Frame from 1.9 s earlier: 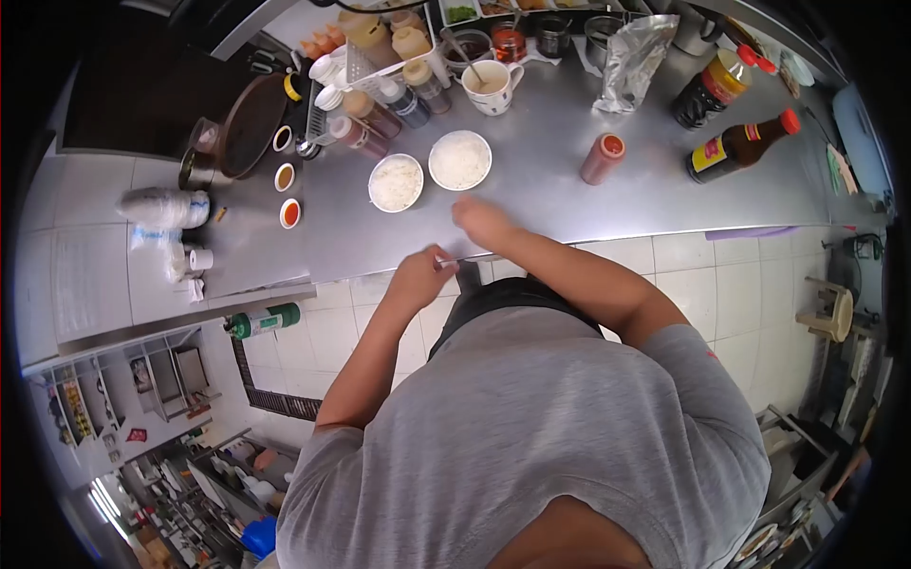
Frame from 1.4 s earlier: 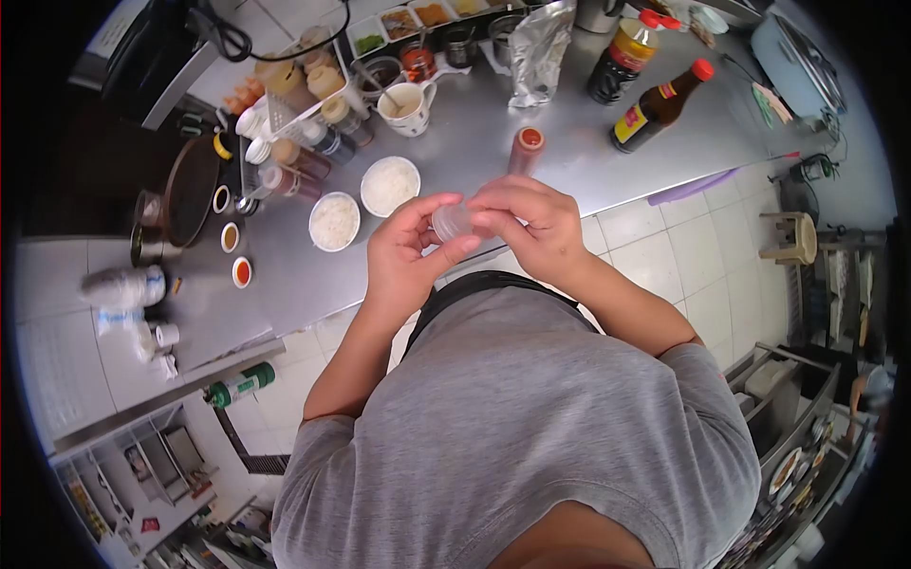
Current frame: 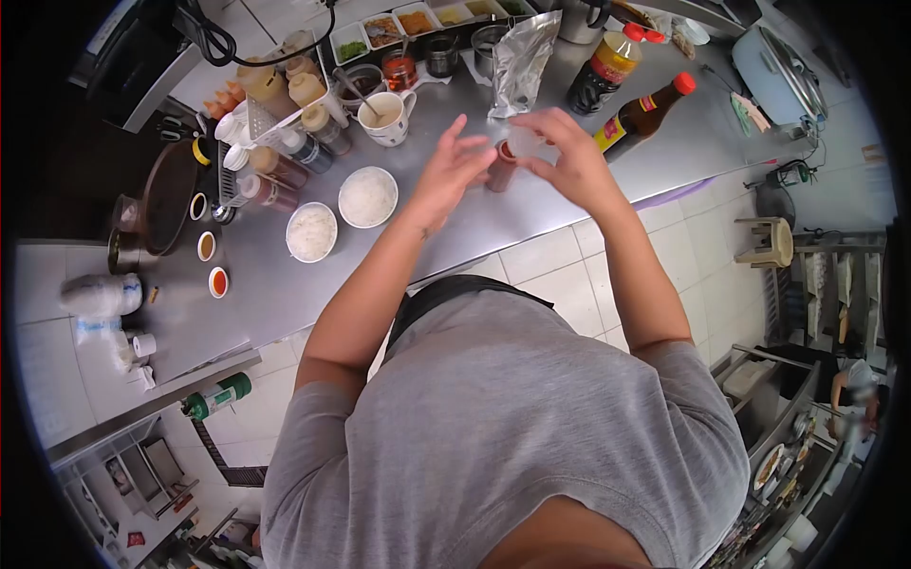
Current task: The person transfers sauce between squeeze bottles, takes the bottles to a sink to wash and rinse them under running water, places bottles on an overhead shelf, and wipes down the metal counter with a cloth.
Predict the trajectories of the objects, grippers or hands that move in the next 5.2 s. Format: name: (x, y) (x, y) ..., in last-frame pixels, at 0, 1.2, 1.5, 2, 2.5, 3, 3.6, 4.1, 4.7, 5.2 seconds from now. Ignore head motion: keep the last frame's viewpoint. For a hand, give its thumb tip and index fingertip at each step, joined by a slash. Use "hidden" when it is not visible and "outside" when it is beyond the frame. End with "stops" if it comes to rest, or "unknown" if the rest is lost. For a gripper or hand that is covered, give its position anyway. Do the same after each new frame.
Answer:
red sauce squeeze bottle: (503, 166) (504, 157) (509, 171) (388, 194) (164, 170) (228, 90) (234, 92) stops
clear plastic nozzle cap: (525, 139) (510, 148) (525, 125) (295, 121) (161, 158) hidden hidden (255, 79) stops
clear squeeze bottle with dark red sauce: (266, 192) (266, 192) (266, 192) (266, 192) (266, 192) (266, 192) (266, 192) (266, 192) (189, 142) (286, 70)
left hand: (496, 158)/(469, 123) (519, 180)/(507, 152) (528, 173)/(524, 146) (428, 177)/(426, 142) (177, 171)/(170, 169) (228, 80)/(223, 66) (258, 88)/(252, 56) (228, 117)/(220, 95) (181, 152)/(163, 139) (273, 77)/(277, 59)
right hand: (529, 159)/(518, 125) (512, 170)/(531, 139) (607, 122)/(578, 87) (371, 115)/(373, 109) (304, 158)/(320, 122) (300, 176)/(327, 145) (327, 172)/(347, 153) (314, 185)/(327, 167) (325, 184)/(339, 168) (343, 193)/(356, 177)

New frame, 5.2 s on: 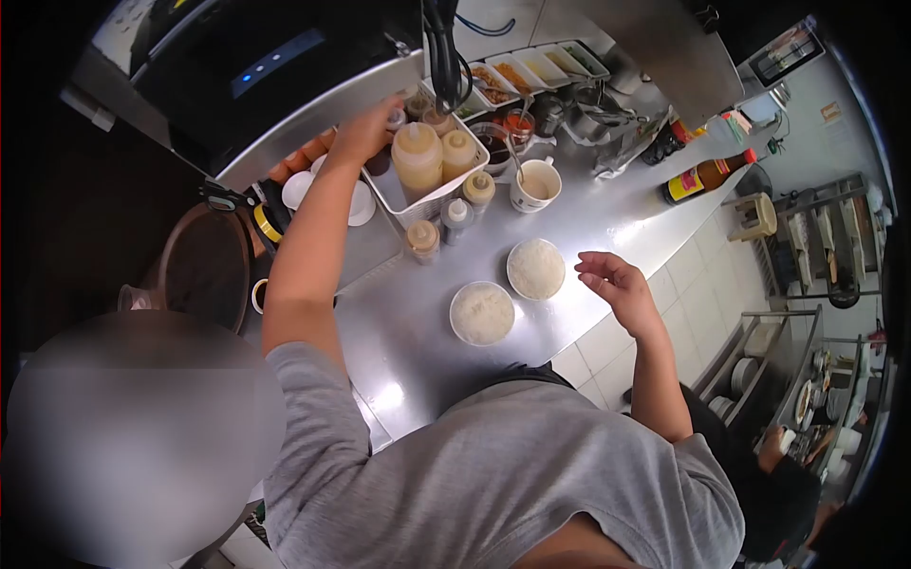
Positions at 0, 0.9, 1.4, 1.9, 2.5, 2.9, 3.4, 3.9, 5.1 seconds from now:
large yellowish squeeze bottle: (417, 158) (417, 158) (417, 158) (417, 158) (401, 133) (393, 169) (418, 156) stops
left hand: (393, 129)/(397, 106) (408, 130)/(372, 96) (454, 206)/(453, 193) (440, 238)/(429, 207) (420, 126)/(368, 99) (413, 178)/(378, 149) (367, 106)/(347, 99) (353, 86)/(351, 79) (659, 248)/(665, 239)
right hand: (585, 278)/(583, 259) (570, 278)/(568, 260) (567, 284)/(563, 264) (576, 295)/(572, 275) (579, 302)/(577, 282) (584, 302)/(582, 282) (595, 301)/(594, 283) (588, 301)/(588, 280) (686, 251)/(679, 231)

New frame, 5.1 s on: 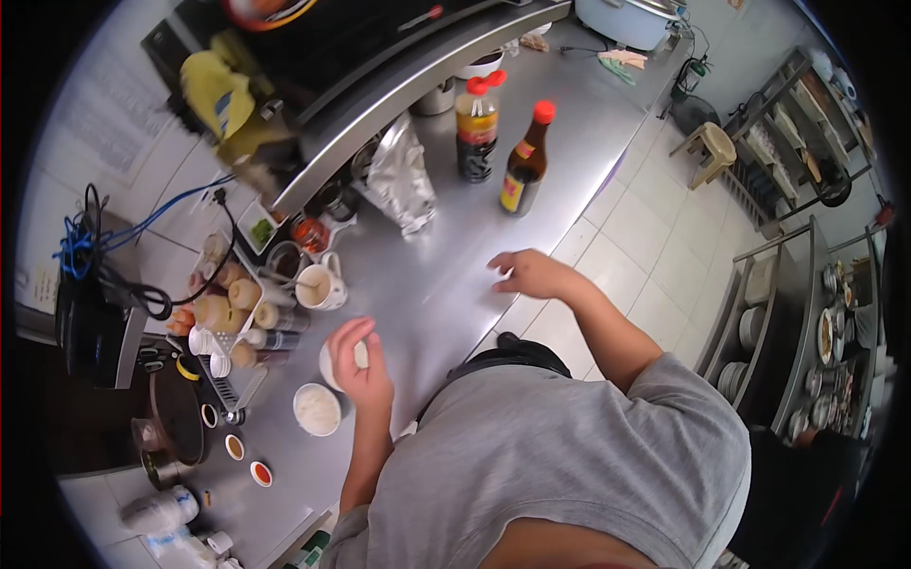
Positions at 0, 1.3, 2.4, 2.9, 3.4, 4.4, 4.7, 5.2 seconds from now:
plastic soy sauce bottle with red flip cap: (477, 131) (500, 118) hidden hidden hidden hidden hidden hidden
brown glass bottle with yellow label: (525, 164) (730, 185) outside hidden hidden hidden hidden hidden
pink and green cloth: (622, 64) (622, 64) (622, 64) (622, 64) (622, 64) (614, 79) (530, 92) (441, 278)
left hand: (372, 337)/(370, 327) (525, 120)/(485, 109) unknown
right hand: (497, 288)/(494, 262) (735, 162)/(736, 162) outside unknown

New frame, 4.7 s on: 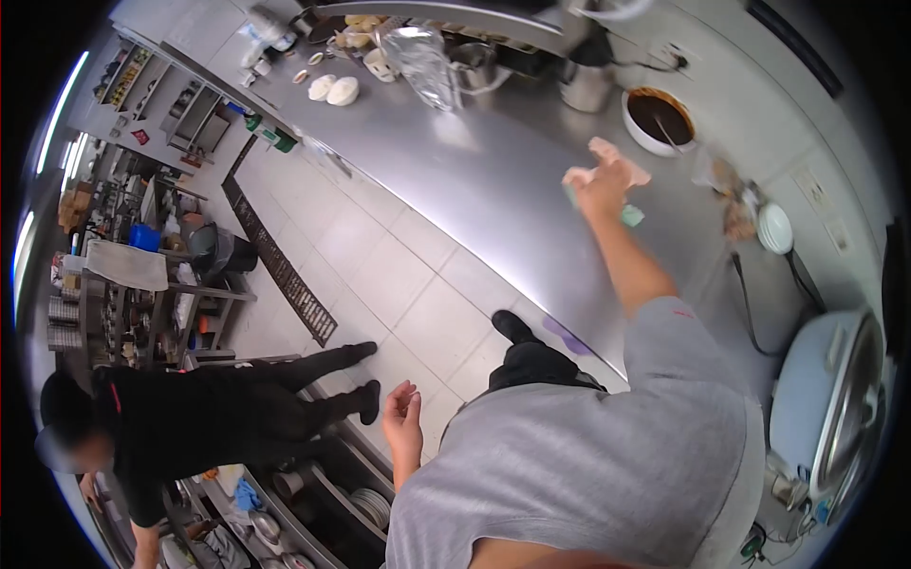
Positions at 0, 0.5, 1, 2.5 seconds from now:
pink and green cloth: (609, 178) (381, 121) (306, 114) (381, 130)
left hand: (417, 395)/(408, 383) (335, 304)/(332, 298) (275, 208)/(278, 206) (282, 89)/(288, 83)
right hand: (574, 180)/(601, 162) (355, 151)/(366, 122) (298, 136)/(295, 117) (381, 68)/(398, 62)

